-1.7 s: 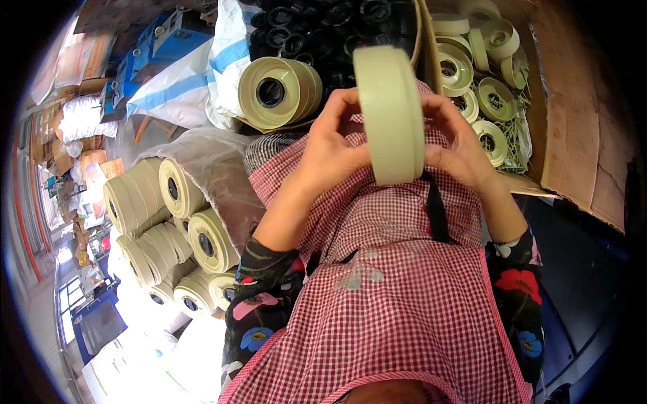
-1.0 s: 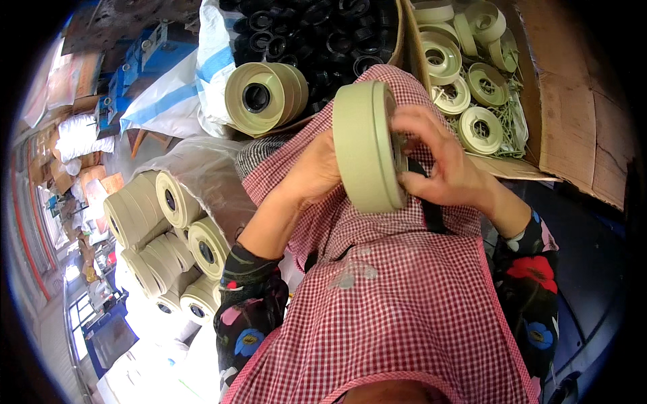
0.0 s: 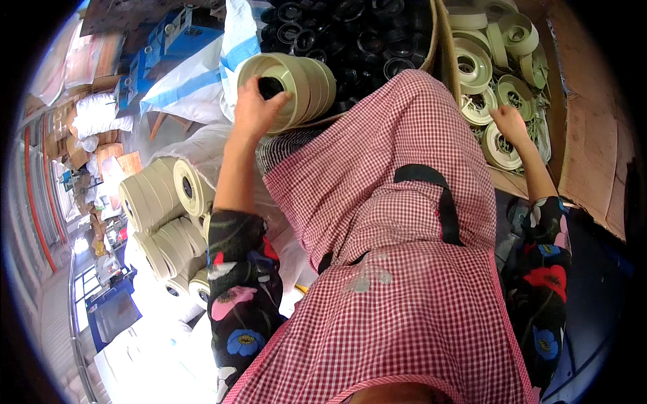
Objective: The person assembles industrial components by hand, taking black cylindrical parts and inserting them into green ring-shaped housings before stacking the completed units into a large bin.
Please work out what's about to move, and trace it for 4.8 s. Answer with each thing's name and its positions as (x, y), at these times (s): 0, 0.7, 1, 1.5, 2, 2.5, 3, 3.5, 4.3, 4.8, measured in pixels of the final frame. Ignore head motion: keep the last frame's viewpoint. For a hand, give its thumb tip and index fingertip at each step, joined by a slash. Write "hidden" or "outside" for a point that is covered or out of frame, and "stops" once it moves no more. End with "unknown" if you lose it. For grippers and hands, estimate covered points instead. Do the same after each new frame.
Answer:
green ring housing: (501, 147) (506, 131) (513, 88) (391, 134) (397, 129) (234, 73) (264, 94) stops
black threaded cap: hidden hidden (384, 68) hidden hidden hidden (263, 94) stops
green ring housing: (516, 97) (516, 97) (516, 97) (516, 97) (516, 97) (516, 97) (510, 100) (493, 105) (375, 152) (303, 240)
black threaded cap: hidden hidden hidden hidden hidden hidden hidden hidden (399, 125) (403, 140)
left hand: (287, 95)/(259, 77) (384, 80)/(390, 73) (392, 80)/(388, 73) (390, 141)/(378, 105) (391, 137)/(392, 108) (259, 82)/(241, 60) (342, 69)/(344, 59) (386, 77)/(380, 85) (419, 149)/(394, 93) (388, 137)/(422, 137)
right hand: (488, 114)/(495, 118) (495, 136)/(501, 135) (513, 117)/(503, 99) (416, 197)/(416, 142) (428, 145)/(414, 134) (494, 91)/(500, 89) (517, 108)/(518, 106) (529, 97)/(514, 88) (466, 130)/(466, 103) (432, 186)/(408, 164)

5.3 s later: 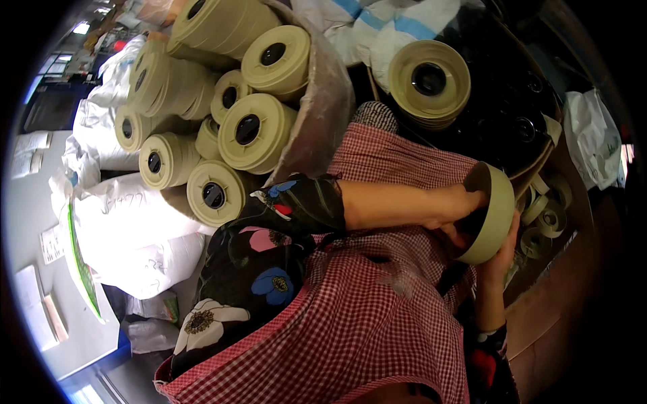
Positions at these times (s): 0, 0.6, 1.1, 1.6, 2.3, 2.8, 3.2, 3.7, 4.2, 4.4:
green ring housing: (485, 213) (439, 214) (483, 185) (436, 57) hidden hidden hidden hidden hidden hidden
black threaded cap: (470, 220) (471, 192) (467, 192) (427, 62) hidden hidden hidden hidden hidden hidden
stack of green ring housings: (429, 89) (429, 89) (429, 89) (429, 82) (354, 15) (173, 84) (192, 74) (199, 69) (185, 83) (185, 83)
left hand: (494, 197)/(491, 209) (469, 220)/(474, 185) (463, 213)/(476, 172) (440, 79)/(426, 47) (239, 41)/(270, 14) (177, 122)/(192, 96) (191, 110)/(215, 93) (193, 104)/(216, 94) (186, 130)/(205, 127) (173, 128)/(181, 117)
right hand: (503, 223)/(503, 200) (496, 201)/(486, 187) (485, 200)/(468, 189) (474, 114)/(459, 121) (473, 33)/(477, 18) (146, 85)/(128, 60) (182, 91)/(156, 80) (184, 81)/(167, 66) unknown

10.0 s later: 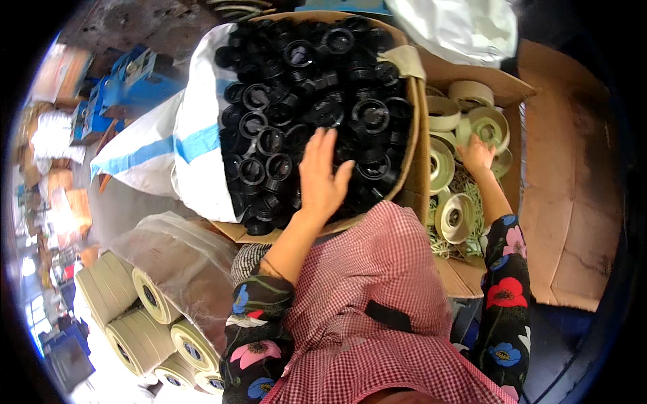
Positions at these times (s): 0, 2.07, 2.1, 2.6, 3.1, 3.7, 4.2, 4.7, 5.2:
green ring housing: (464, 134) (291, 156) (289, 157) (303, 156) (279, 168) (271, 200) stops
black threaded cap: hidden (281, 149) (279, 149) (282, 155) (272, 161) hidden hidden hidden hidden
green ring housing: hidden hidden hidden hidden hidden (440, 110) (443, 136) (297, 147) (272, 173)
left hand: (347, 164)/(331, 132) (301, 157)/(280, 119) (300, 157)/(280, 120) (300, 162)/(289, 128) (288, 173)/(270, 139) (304, 157)/(290, 138) (303, 149)/(293, 145) (285, 155)/(289, 141) (284, 168)/(285, 138)
right hand: (460, 147)/(473, 136) (308, 173)/(304, 121) (305, 174)/(301, 120) (316, 130)/(312, 162) (316, 141)/(321, 157) (443, 114)/(452, 107) (454, 137)/(457, 130) (343, 120)/(344, 107) (298, 159)/(292, 132)

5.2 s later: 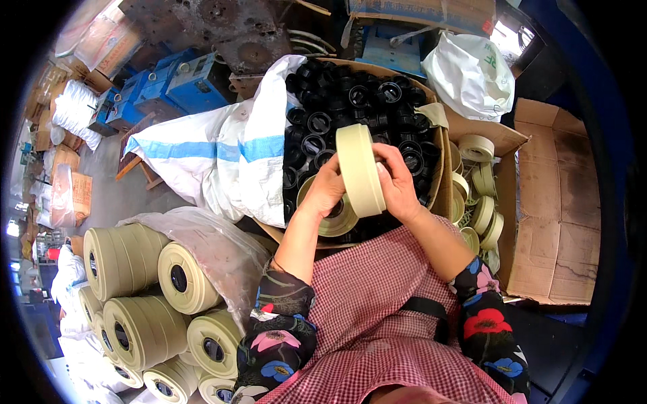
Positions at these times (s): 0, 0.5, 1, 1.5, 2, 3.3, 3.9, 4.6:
green ring housing: (361, 170) (353, 159) (355, 161) (350, 159) (352, 165) (326, 197) (333, 197) (333, 197)
black threaded cap: (375, 153) (362, 151) (364, 154) (361, 152) (367, 159) (326, 194) (334, 196) (334, 196)
green ring housing: hidden hidden hidden hidden hidden hidden (449, 185) (479, 204)
black threaded cap: hidden hidden hidden hidden hidden hidden (410, 163) (436, 194)
left hand: (366, 170)/(362, 152) (339, 160)/(349, 153) (345, 159)/(355, 153) (343, 152)/(352, 146) (343, 157)/(350, 147) (329, 206)/(321, 179) (409, 180)/(406, 164) (433, 208)/(430, 198)
right hand: (378, 165)/(375, 146) (511, 258)/(413, 252) (526, 332)/(528, 393) (523, 359)/(368, 395) (381, 165)/(380, 139) (429, 125)/(418, 124) (447, 182)/(457, 177) (479, 229)/(480, 209)

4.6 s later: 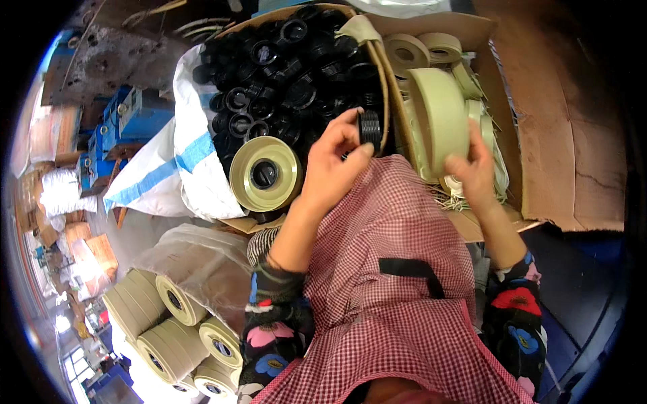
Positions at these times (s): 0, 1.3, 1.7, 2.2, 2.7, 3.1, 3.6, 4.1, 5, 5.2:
green ring housing: (439, 123) (388, 269) (370, 265) (365, 271) (286, 182) (344, 210) (350, 226) (259, 175) stops
black threaded cap: (368, 131) (369, 268) (378, 264) (389, 258) (264, 176) (339, 207) (347, 231) (254, 172) (258, 179) (258, 179)
green ring housing: hidden (428, 130) (428, 130) (428, 130) (428, 130) (428, 130) (428, 130) (424, 124) (455, 130) (416, 156)
left hand: (370, 150)/(363, 139) (383, 277)/(372, 229) (377, 267)/(374, 223) (362, 257)/(370, 230) (292, 179)/(275, 154) (351, 222)/(335, 176) (343, 250)/(365, 209) (263, 177)/(250, 151) (334, 130)/(330, 124) (377, 149)/(379, 138)
right hand: (446, 159)/(446, 128) (407, 254)/(387, 248) (395, 251)/(395, 224) (385, 251)/(377, 233) (388, 141)/(378, 144) (355, 216)/(355, 165) (374, 207)/(349, 190) (404, 103)/(408, 95) (500, 132)/(493, 119) (457, 144)/(437, 131)

